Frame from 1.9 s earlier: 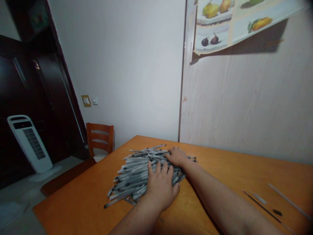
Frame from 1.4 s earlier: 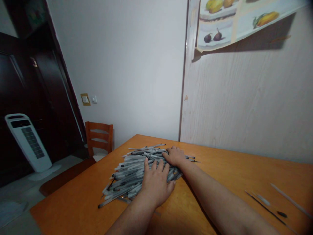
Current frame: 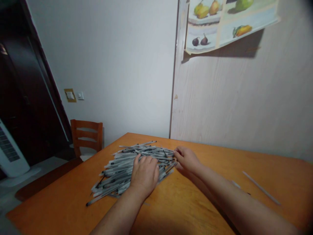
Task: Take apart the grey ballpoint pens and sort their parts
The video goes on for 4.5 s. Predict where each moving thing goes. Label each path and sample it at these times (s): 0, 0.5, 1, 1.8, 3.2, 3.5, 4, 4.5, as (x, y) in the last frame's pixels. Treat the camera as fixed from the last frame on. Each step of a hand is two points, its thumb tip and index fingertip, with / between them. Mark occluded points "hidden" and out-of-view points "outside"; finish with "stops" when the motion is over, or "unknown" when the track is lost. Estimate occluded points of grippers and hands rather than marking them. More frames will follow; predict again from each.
grey pen barrel: hidden hidden hidden (242, 185) (253, 212) (252, 213) (251, 212) (270, 231)
left hand: (158, 167)/(158, 167) (158, 172)/(158, 174) (158, 184)/(157, 186) (237, 204)/(233, 211) (243, 184)/(241, 186) (240, 182)/(240, 187) (235, 181)/(239, 187) (236, 180)/(240, 182)
right hand: (175, 153)/(176, 157) (232, 209)/(232, 220) (249, 211)/(245, 219) (269, 201)/(260, 214) (260, 205)/(252, 229) (254, 205)/outside (253, 206)/(254, 234) (259, 204)/(254, 220)

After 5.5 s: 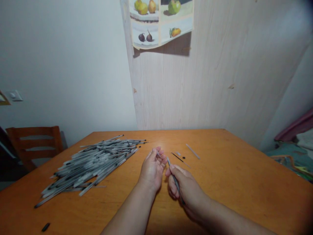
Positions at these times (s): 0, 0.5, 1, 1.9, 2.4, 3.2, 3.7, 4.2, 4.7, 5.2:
grey pen barrel: (175, 178) (197, 157) (194, 152) hidden hidden (196, 147) (195, 147) (185, 167) (164, 154) (164, 151)
thin black ink refill: (180, 159) (180, 159) (180, 159) (180, 159) (180, 159) (185, 171) (184, 165) (182, 161) (180, 156) (180, 156)
translucent pen tip cone: (158, 155) hidden hidden hidden hidden (174, 148) stops
small black pen end cap: hidden hidden hidden hidden hidden hidden hidden (195, 184) (176, 162) (175, 162)
left hand: (155, 149)/(159, 149) (165, 157)/(165, 159) (169, 153)/(169, 155) (177, 148)/(177, 148) (172, 143)/(172, 146) (182, 166)/(181, 168) (179, 157)/(183, 156) (180, 154)/(184, 156) (157, 147)/(159, 147) (169, 150)/(169, 153)
right hand: (173, 165)/(168, 176) (195, 147)/(190, 153) (191, 148)/(194, 158) unknown

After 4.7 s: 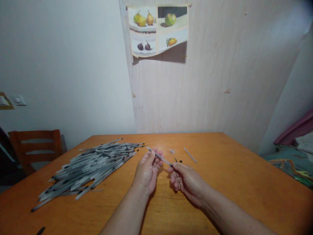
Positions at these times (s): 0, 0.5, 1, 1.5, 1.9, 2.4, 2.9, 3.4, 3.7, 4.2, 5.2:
small black pen end cap: (172, 166) (171, 165) (171, 166) (171, 166) (171, 166) (170, 167) (170, 168) (170, 168) (182, 161) (183, 164) hidden
left hand: (154, 151)/(155, 151) (165, 154)/(165, 157) (164, 155)/(164, 159) (164, 154)/(164, 159) (165, 156)/(164, 160) (164, 155)/(163, 160) (164, 155)/(163, 160) (161, 154)/(159, 160) (159, 154)/(158, 160) (158, 154)/(157, 161) (162, 156)/(160, 162)
right hand: (174, 163)/(169, 171) (173, 163)/(174, 173) (174, 162)/(169, 173) (171, 164)/(171, 172) (169, 166)/(172, 172) (170, 165)/(170, 172) (172, 164)/(168, 172) (169, 168)/(172, 171) (181, 159)/(184, 161) (184, 166)/(185, 167) (173, 168)/(173, 172)

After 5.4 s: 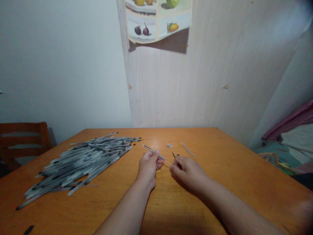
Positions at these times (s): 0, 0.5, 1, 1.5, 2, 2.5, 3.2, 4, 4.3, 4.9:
grey pen barrel: (154, 152) (140, 149) (144, 149) (146, 150) (158, 153) (173, 154) (191, 150) (176, 152) (176, 152) (176, 147)
grey pen barrel: (187, 149) (187, 149) (187, 149) (187, 149) (187, 149) (187, 149) (187, 149) (186, 144) (180, 148) (178, 144)
thin black ink refill: (165, 161) (173, 159) stops
left hand: (159, 150)/(157, 156) (145, 144)/(143, 151) (150, 145)/(149, 152) (153, 147)/(152, 154) (164, 151)/(161, 157) (168, 154)/(166, 157) (165, 154)/(164, 159) (166, 154)/(165, 159) stops
right hand: (174, 167)/(176, 172) (184, 168)/(186, 174) (184, 170)/(185, 173) (181, 168)/(182, 171) (171, 162)/(172, 163) (182, 151)/(182, 158) (198, 149)/(197, 152) (184, 152)/(188, 150) (189, 155)/(186, 152) (178, 149)/(183, 149)

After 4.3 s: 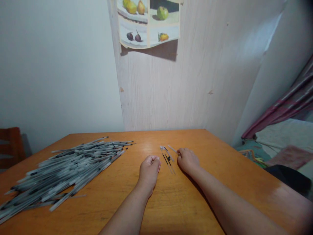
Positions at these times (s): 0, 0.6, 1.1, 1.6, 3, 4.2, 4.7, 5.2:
grey pen barrel: (169, 153) (169, 149) (176, 146) (177, 145) (174, 145) stops
grey pen barrel: (174, 149) (171, 146) (177, 144) (178, 143) (175, 144) stops
small black pen end cap: (169, 157) (169, 157) (169, 157) (169, 157) hidden (169, 158) (170, 153) (171, 149)
small black pen end cap: (169, 159) (169, 159) (169, 159) (169, 159) hidden (169, 159) (170, 155) (172, 150)
right hand: (181, 156)/(179, 154) (171, 151)/(175, 151) (177, 148)/(180, 150) (179, 147)/(181, 150) (163, 147)/(162, 147) (172, 159)/(170, 160) (172, 154)/(170, 155) (172, 156)/(173, 159)

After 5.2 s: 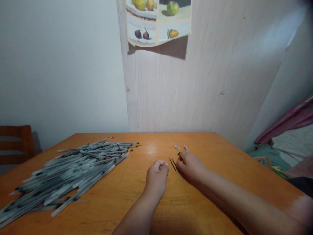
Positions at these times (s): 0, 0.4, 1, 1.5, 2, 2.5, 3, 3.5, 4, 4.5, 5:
thin black ink refill: (175, 163) (174, 167) (166, 154) (163, 150) (162, 151) (167, 148) (170, 148) (170, 151) stops
thin black ink refill: (174, 168) (172, 166) (165, 154) (162, 150) (161, 151) (166, 148) (167, 148) stops
left hand: (168, 164)/(168, 169) (168, 163)/(168, 169) (167, 163)/(167, 167) (167, 162)/(167, 167) (166, 162)/(167, 167) (166, 163)/(167, 167) (166, 163)/(167, 167) (166, 163)/(167, 167) (166, 163)/(166, 166) (154, 158)/(154, 161) (127, 167)/(129, 168)
right hand: (179, 161)/(180, 163) (178, 173)/(180, 174) (171, 160)/(171, 159) (169, 158)/(169, 156) (166, 159)/(167, 157) (169, 155)/(170, 153) (171, 154)/(172, 154) (173, 159)/(173, 160) (173, 163)/(174, 161) (175, 171)/(174, 167) (176, 170)/(174, 168)

